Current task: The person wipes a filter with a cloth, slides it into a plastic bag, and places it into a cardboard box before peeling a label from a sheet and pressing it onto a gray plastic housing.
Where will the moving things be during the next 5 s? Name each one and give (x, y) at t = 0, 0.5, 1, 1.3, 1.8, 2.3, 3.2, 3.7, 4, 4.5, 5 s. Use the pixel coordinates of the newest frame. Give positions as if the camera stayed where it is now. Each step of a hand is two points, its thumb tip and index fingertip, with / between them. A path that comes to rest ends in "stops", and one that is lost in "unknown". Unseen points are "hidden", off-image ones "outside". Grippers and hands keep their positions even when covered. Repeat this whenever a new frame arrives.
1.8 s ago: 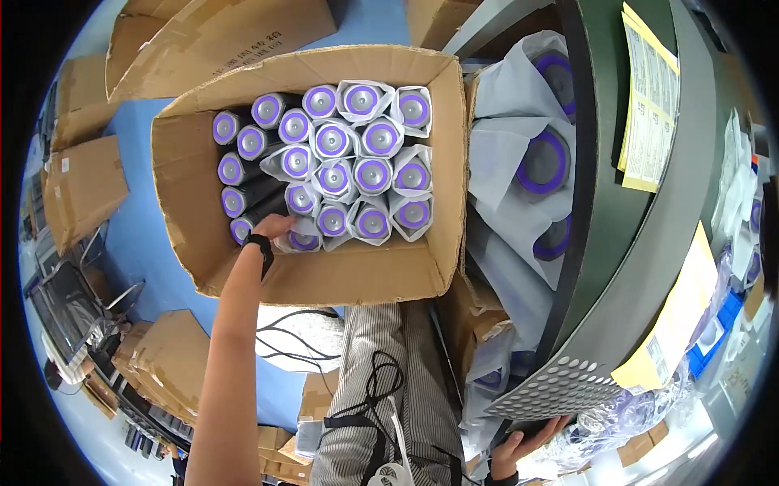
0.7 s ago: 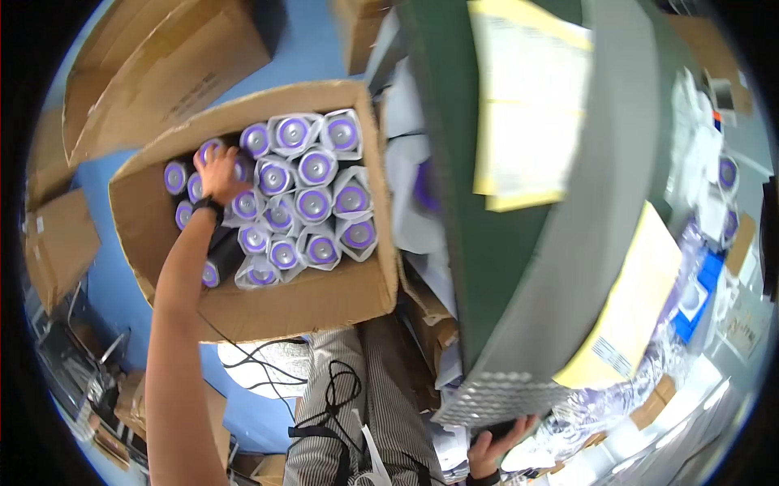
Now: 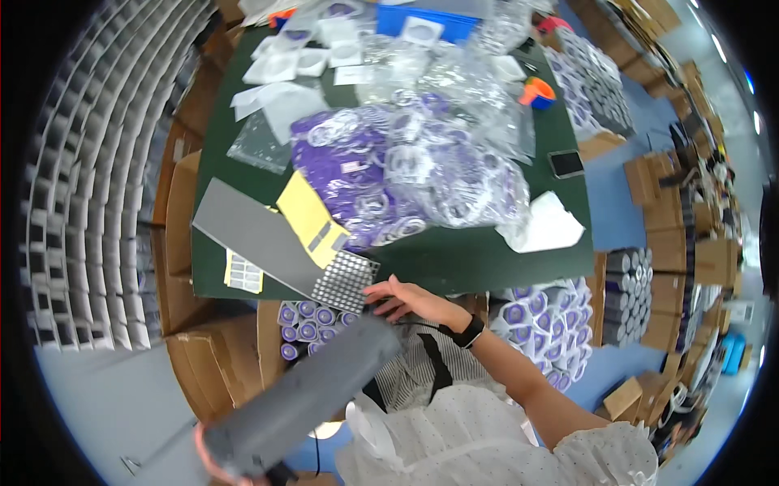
gray cylindrical plastic housing: (304, 399) (453, 274) (447, 258) (459, 256) stops
white wiping cloth: (544, 225) (544, 225) (544, 225) (544, 225) (538, 225) (528, 233) (542, 226) (552, 230) stops
left hand: (244, 467)/(205, 426) (392, 264)/(379, 263) (397, 256)/(369, 244) (420, 252)/(404, 234) (425, 253)/(416, 238) (424, 255)/(416, 242) (373, 263)/(364, 248) (338, 363)/(318, 358) (374, 407)/(359, 409) (339, 351)/(324, 349) (323, 248)/(311, 246)
right hand: (393, 275)/(367, 293) (521, 255)/(512, 254) (500, 252)/(506, 235) (506, 249)/(512, 234) (550, 219)/(554, 211) (539, 196)/(552, 178) (542, 218)/(549, 204) (553, 165)/(569, 155) (548, 170)/(562, 160) (519, 202)/(516, 196) (496, 229)/(494, 224)

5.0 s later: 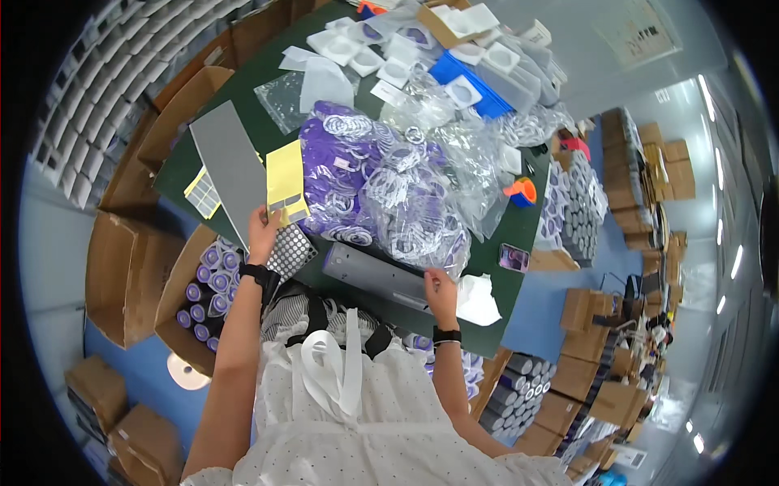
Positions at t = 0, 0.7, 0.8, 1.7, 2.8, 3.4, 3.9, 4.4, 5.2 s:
yellow label backing sheet: (286, 183) (303, 195) (315, 201) (374, 262) (403, 263) (267, 180) stops
small silver label: hidden hidden (337, 225) (383, 272) hidden hidden (358, 304) (381, 287) (399, 284)
left hand: (279, 213)/(269, 207) (302, 224)/(304, 211) (309, 232)/(314, 218) (352, 278)/(361, 252) (372, 251)/(372, 234) (272, 204)/(260, 183) (354, 300)/(355, 299) (364, 299)/(372, 290) (382, 293)/(391, 288)
right hand: (427, 276)/(427, 272) (347, 247)/(360, 228) (344, 239)/(351, 226) (392, 274)/(398, 267) (414, 333)/(421, 331) (412, 316)/(423, 313) (349, 313)/(377, 285) (384, 303)/(396, 291) (401, 298)/(410, 284)

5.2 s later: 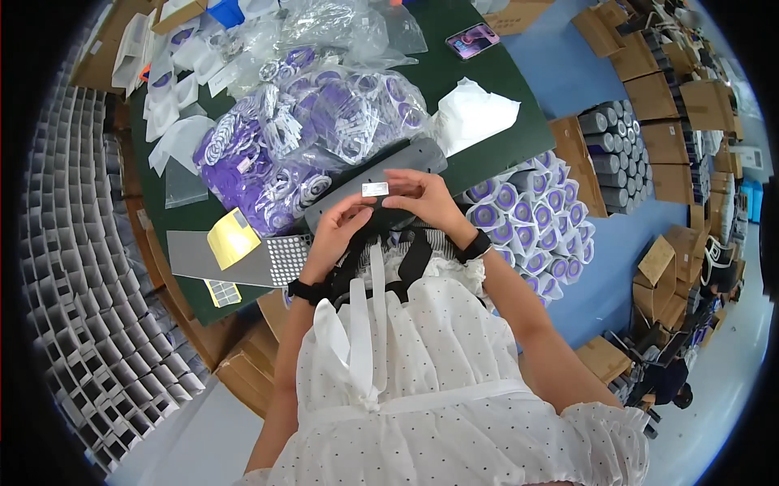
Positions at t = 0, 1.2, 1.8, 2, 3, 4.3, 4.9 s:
left hand: (368, 213)/(373, 199) (370, 209)/(355, 168) (370, 209)/(355, 169) unknown
right hand: (388, 197)/(384, 176) (384, 178)/(379, 170) (383, 181)/(378, 172) (383, 181)/(378, 172) (383, 181)/(378, 170) (388, 189)/(380, 161) (383, 180)/(383, 178)

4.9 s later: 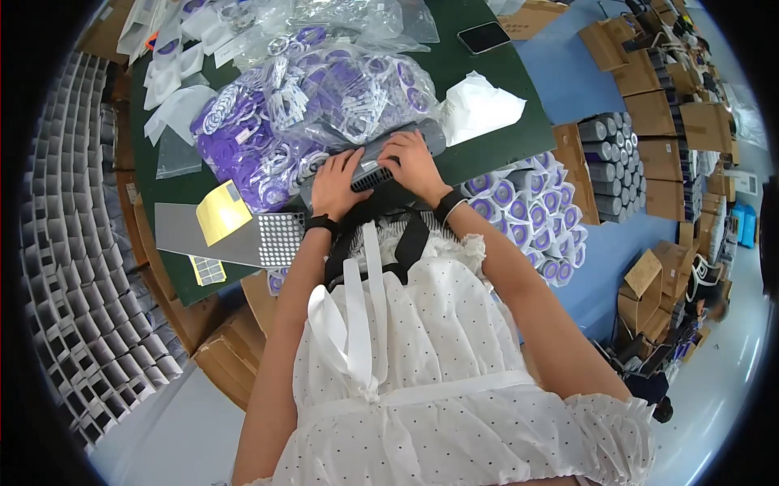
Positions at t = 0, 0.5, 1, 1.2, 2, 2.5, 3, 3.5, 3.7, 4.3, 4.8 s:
right hand: (385, 163)/(385, 161) (386, 156)/(388, 154) (381, 158)/(383, 155) (381, 158)/(382, 155) (381, 156)/(381, 154) (380, 157)/(382, 154) (379, 157)/(382, 155) (381, 155)/(383, 151) (388, 157)/(384, 149) (398, 158)/(386, 144) (395, 160)/(386, 142)

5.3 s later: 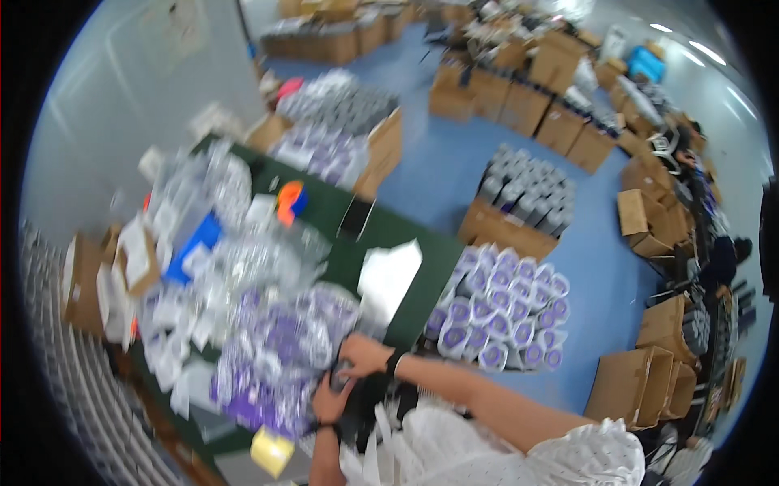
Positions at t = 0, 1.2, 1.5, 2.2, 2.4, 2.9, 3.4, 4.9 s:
gray cylindrical plastic housing: (343, 371) (377, 350) (368, 380) (368, 374) (363, 374) (362, 375) (371, 379) (378, 370)
small silver label: (347, 374) (347, 374) (347, 374) (347, 374) (347, 374) (355, 381) (367, 384) (362, 382)
long gray sheet of dot stickers: (256, 468) (256, 468) (256, 468) (256, 468) (256, 468) (256, 468) (256, 468) (274, 466)
left hand: (352, 383)/(326, 373) (338, 422)/(330, 406) (344, 392)/(341, 394) (344, 386)/(342, 387) (336, 386)/(339, 388) (346, 402)/(330, 404) (373, 420)/(337, 409) (323, 447)/(301, 459)
right hand: (341, 375)/(346, 360) (351, 357)/(358, 356) (360, 347)/(367, 348) (359, 338)/(363, 335) (355, 336)/(360, 336) (361, 334)/(362, 329) (377, 324)/(377, 321) (387, 316)/(385, 315)

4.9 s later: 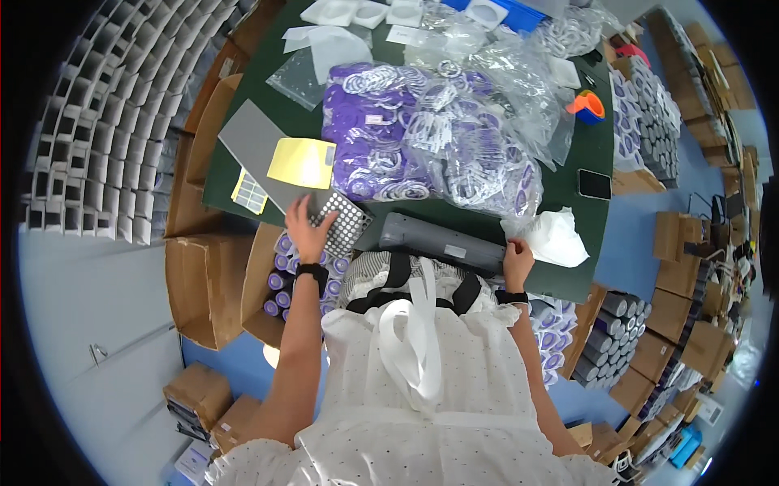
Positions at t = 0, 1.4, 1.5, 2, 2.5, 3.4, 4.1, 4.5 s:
yellow label backing sheet: (302, 163) (324, 178) (323, 178) (325, 168) (323, 162) (304, 151) stops
long gray sheet of dot stickers: (288, 176) (303, 184) (302, 185) (301, 185) (299, 184) (308, 175) (304, 180) (303, 181)
left hand: (334, 215)/(306, 197) (340, 226)/(333, 218) (347, 228)/(340, 217) (333, 223)/(327, 218) (330, 213)/(328, 203) (341, 189)/(337, 187) (338, 192)/(332, 191) (338, 201)/(333, 200)
right hand: (512, 243)/(511, 240) (347, 225)/(345, 219) (347, 223)/(346, 218) (345, 221)/(344, 216) (346, 219)/(346, 212) (460, 228)/(465, 214) (500, 254)/(525, 234) (496, 258)/(516, 241)

